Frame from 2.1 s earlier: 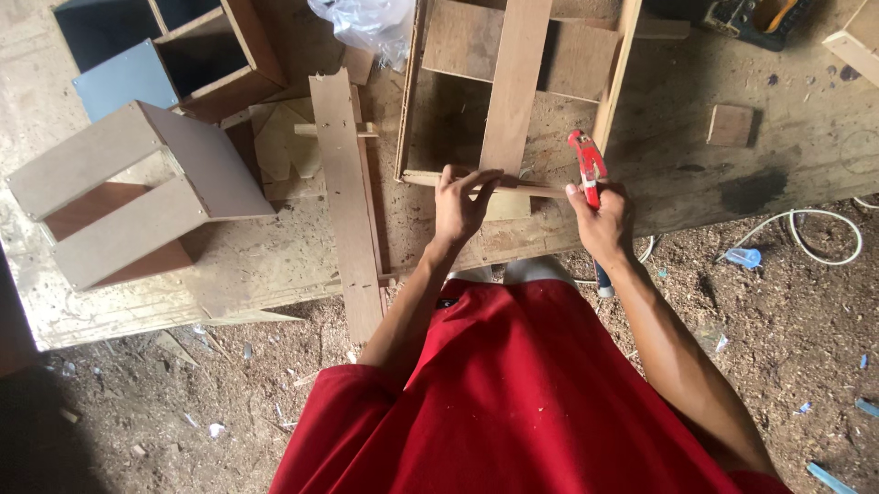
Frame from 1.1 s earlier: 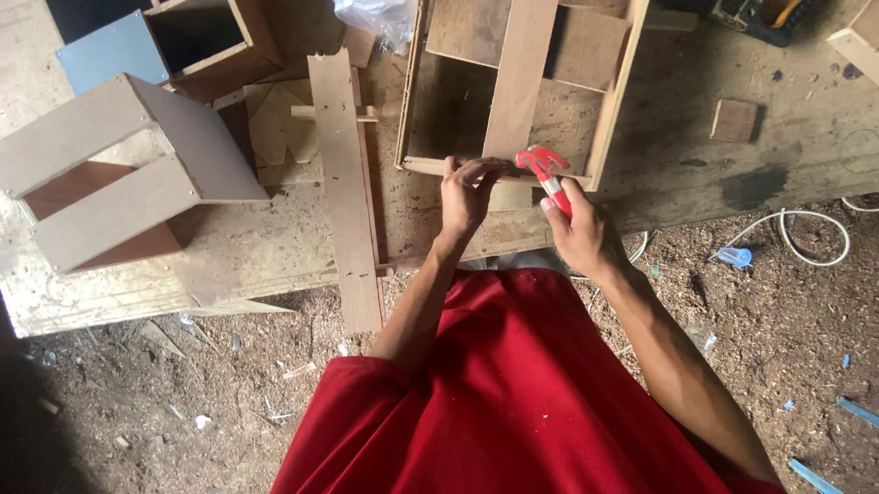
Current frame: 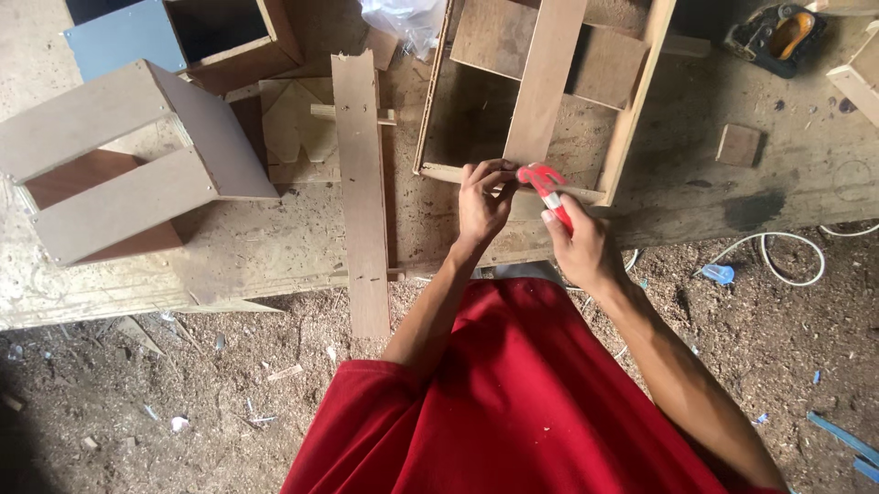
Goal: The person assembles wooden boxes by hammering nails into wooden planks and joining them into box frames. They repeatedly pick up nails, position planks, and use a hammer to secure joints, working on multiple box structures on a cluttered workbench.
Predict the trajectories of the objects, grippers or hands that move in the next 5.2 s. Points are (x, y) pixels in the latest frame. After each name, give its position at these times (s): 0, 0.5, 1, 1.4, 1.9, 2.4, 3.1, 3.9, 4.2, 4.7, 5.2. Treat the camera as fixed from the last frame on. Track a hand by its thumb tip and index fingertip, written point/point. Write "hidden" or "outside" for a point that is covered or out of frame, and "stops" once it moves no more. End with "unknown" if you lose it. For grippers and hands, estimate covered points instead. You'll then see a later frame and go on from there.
red claw hammer: (555, 206) (555, 206) (574, 199) (574, 198) (560, 201) (563, 204) (557, 213) (554, 197) (585, 203) (576, 203) (582, 190)
wooden box frame with cross slat: (545, 69) (547, 68) (551, 64) (551, 64) (552, 58) (550, 60) (549, 59) (550, 59) (559, 83) stops
small rectangular plywood piece: (519, 207) (519, 207) (514, 209) (500, 249) stops
left hand: (519, 181)/(520, 171) (518, 181)/(520, 173) (493, 242)/(491, 202) (457, 253)/(486, 221) (518, 190)/(515, 175) (512, 192)/(510, 170) (507, 197)/(481, 142) (502, 188)/(494, 149) (529, 224)/(519, 185) (412, 77)/(410, 64) (405, 73)/(401, 76)
right hand: (548, 212)/(554, 208) (551, 213)/(558, 201) (563, 204)/(573, 205) (566, 205)/(575, 211) (553, 213)/(563, 216) (552, 214)/(559, 198) (536, 219)/(542, 199) (550, 211)/(558, 194) (574, 211)/(582, 208) (570, 210)/(577, 196) (574, 196)/(581, 187)

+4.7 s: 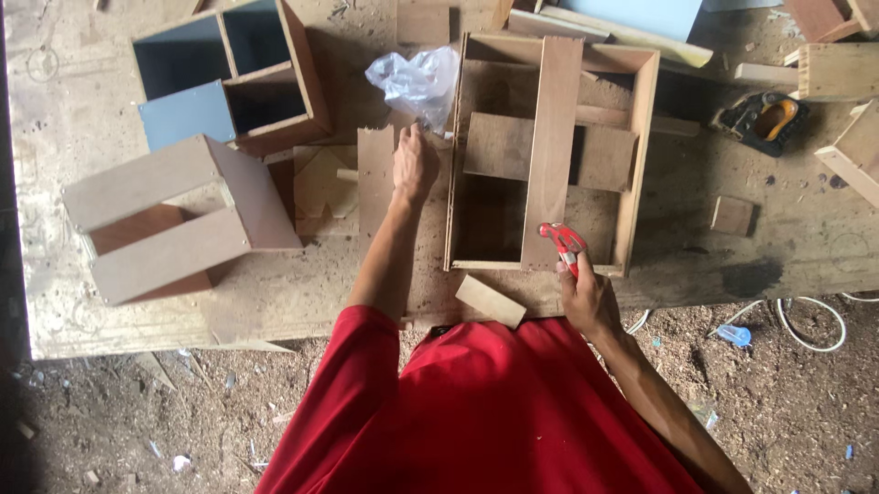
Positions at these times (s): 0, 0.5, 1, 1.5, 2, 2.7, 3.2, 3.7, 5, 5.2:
red claw hammer: (569, 255) (574, 243) (574, 244) (571, 244) (571, 246) (581, 232) (595, 235) (597, 263) (582, 201) (573, 230)
wooden box frame with cross slat: (549, 154) (549, 154) (549, 154) (549, 154) (549, 154) (544, 162) (580, 141) (600, 163) (609, 198) (616, 223)
left hand: (422, 137)/(421, 125) (418, 131)/(414, 132) (411, 117)/(422, 140) (402, 130)/(409, 135) (407, 125)/(404, 123) (460, 172)/(464, 179) (422, 174)/(436, 162) (423, 175)/(423, 187) (465, 282)/(473, 279) (430, 274)/(434, 266)
right hand: (562, 262)/(570, 249) (567, 250)/(574, 240) (564, 250)/(571, 249) (562, 251)/(569, 254) (565, 252)/(568, 258) (552, 216)/(572, 218) (567, 235)/(582, 220) (572, 246)/(583, 238) (559, 215)/(552, 150) (557, 241)/(534, 198)

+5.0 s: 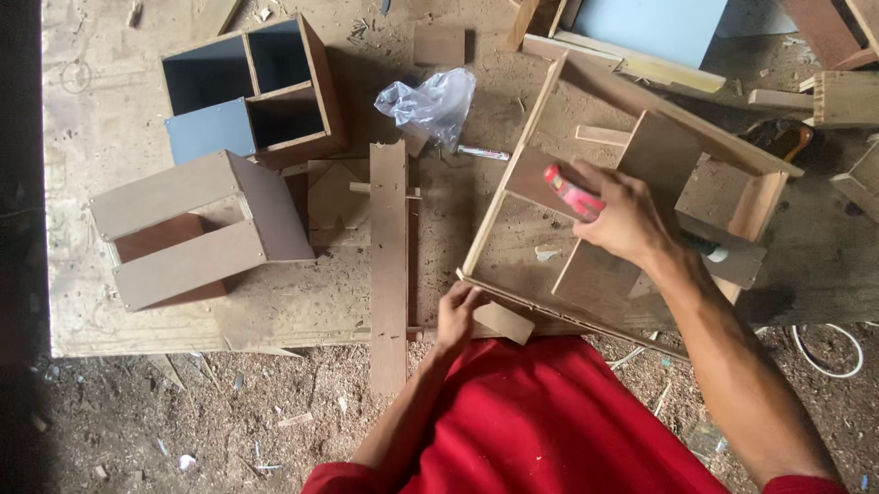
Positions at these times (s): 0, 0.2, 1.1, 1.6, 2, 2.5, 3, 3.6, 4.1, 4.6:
red claw hammer: (597, 209) (587, 238) (587, 286) (588, 269) (597, 272) (590, 273) (596, 268) (568, 246) (557, 249) (574, 236)
wooden box frame with cross slat: (625, 206) (631, 231) (637, 227) stops
small rectangular plywood piece: (503, 321) (503, 321) (500, 317) (476, 303) (454, 265) stops
left hand: (478, 286)/(486, 283) (443, 277)/(447, 269) (493, 289)/(497, 283) (464, 301)/(466, 289) (466, 261)/(464, 251) (528, 237)/(526, 231) stops
right hand: (574, 222)/(570, 158) (571, 248)/(549, 205) (560, 297)/(577, 275) (577, 280)/(582, 262) (596, 282)/(602, 278) (605, 278)/(603, 270) (593, 275)/(602, 269) (560, 254)/(567, 244) (553, 257)/(557, 245) (562, 244)/(567, 224)

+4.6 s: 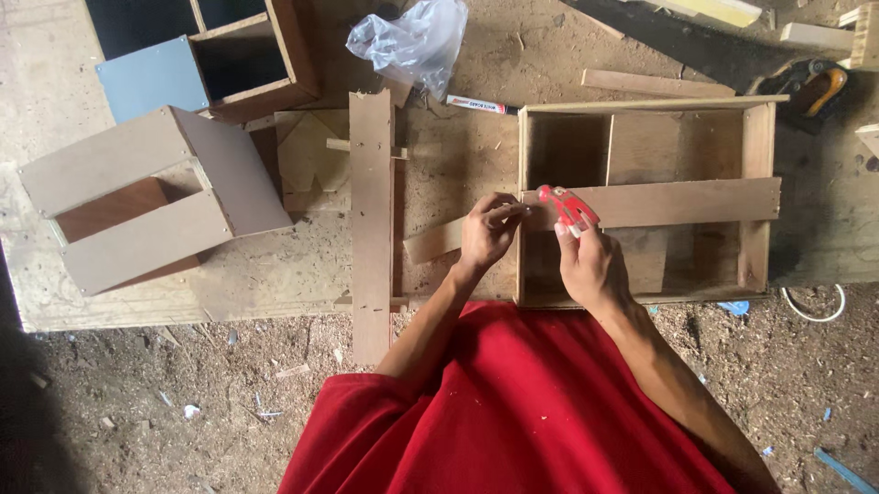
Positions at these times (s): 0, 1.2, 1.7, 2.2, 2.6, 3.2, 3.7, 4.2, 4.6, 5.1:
red claw hammer: (573, 217) (548, 225) (556, 224) (549, 226) (548, 227) (548, 225) (559, 229) (552, 227) (540, 241) (565, 244)
white marker with black cap: (482, 106) (482, 106) (482, 106) (482, 106) (482, 106) (482, 106) (482, 106) (482, 106) (477, 116) (461, 93)
left hand: (522, 214)/(524, 205) (533, 231)/(523, 190) (532, 232)/(522, 189) (531, 233)/(520, 191) (531, 239)/(521, 193) (533, 238)/(523, 193) (525, 224)/(524, 194) (492, 212)/(498, 191) (440, 125)/(431, 103) (426, 112)/(424, 115)
right hand: (559, 226)/(565, 203) (542, 228)/(547, 210) (547, 230)/(549, 207) (543, 237)/(549, 220) (539, 233)/(543, 217) (543, 235)/(547, 220) (551, 238)/(558, 222) (541, 236)/(545, 224) (528, 249)/(533, 230) (555, 248)/(559, 231)

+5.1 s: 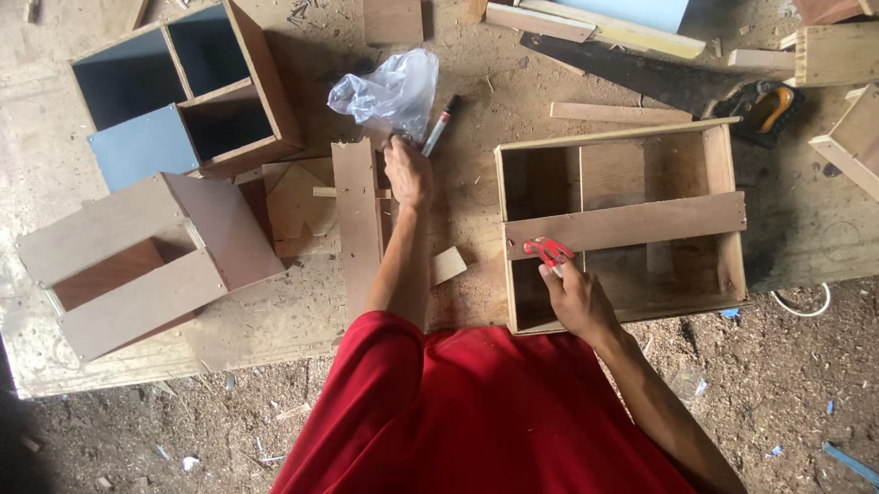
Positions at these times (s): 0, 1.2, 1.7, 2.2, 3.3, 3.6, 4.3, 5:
red claw hammer: (554, 261) (566, 270) (556, 271) (564, 280) (758, 290) (785, 283) (741, 412) (785, 319)
wooden box frame with cross slat: (621, 226) (621, 226) (621, 226) (621, 226) (633, 205) (647, 204) (642, 298) (603, 328)
left hand: (409, 143)/(407, 146) (395, 145)/(392, 142) (406, 151)/(399, 147) (403, 159)/(401, 142) (488, 251)/(488, 233) (525, 286)/(518, 269) (555, 340)/(570, 286) (613, 284)/(614, 224)
right hand: (544, 266)/(546, 249) (558, 278)/(554, 257) (549, 280)/(550, 262) (548, 285)/(545, 258) (678, 283)/(723, 275) (721, 265)/(791, 256) (642, 430)/(716, 397) (721, 282)/(788, 279)

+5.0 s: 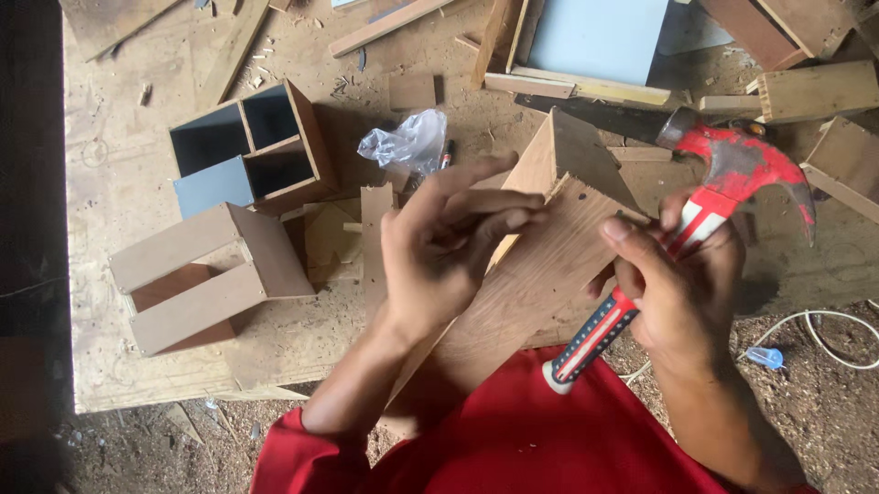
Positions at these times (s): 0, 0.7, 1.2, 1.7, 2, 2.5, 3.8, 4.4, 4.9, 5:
red claw hammer: (666, 254) (703, 223) (683, 202) (695, 164) (702, 163) (703, 162) (722, 171) (732, 142) (740, 137) (722, 144)
wooden box frame with cross slat: (529, 268) (548, 251) (540, 230) (566, 215) (575, 216) (571, 204) (549, 204) (569, 194) (562, 199) (561, 202)
left hand: (511, 214)/(494, 164) (623, 199)/(637, 152) (644, 134)/(655, 97) (650, 142)/(680, 61) (661, 131)/(659, 34) (643, 129)/(663, 101) (647, 144)/(683, 70) (659, 146)/(690, 25) (649, 149)/(685, 30) (650, 149)/(684, 32)
right hand: (615, 230)/(662, 223) (660, 194)/(690, 204) (642, 170)/(671, 169) (649, 161)/(676, 157) (648, 154)/(686, 158) (642, 156)/(684, 162) (691, 169)/(684, 155) (708, 171)/(714, 148) (714, 163)/(716, 147) (706, 170)/(712, 151)

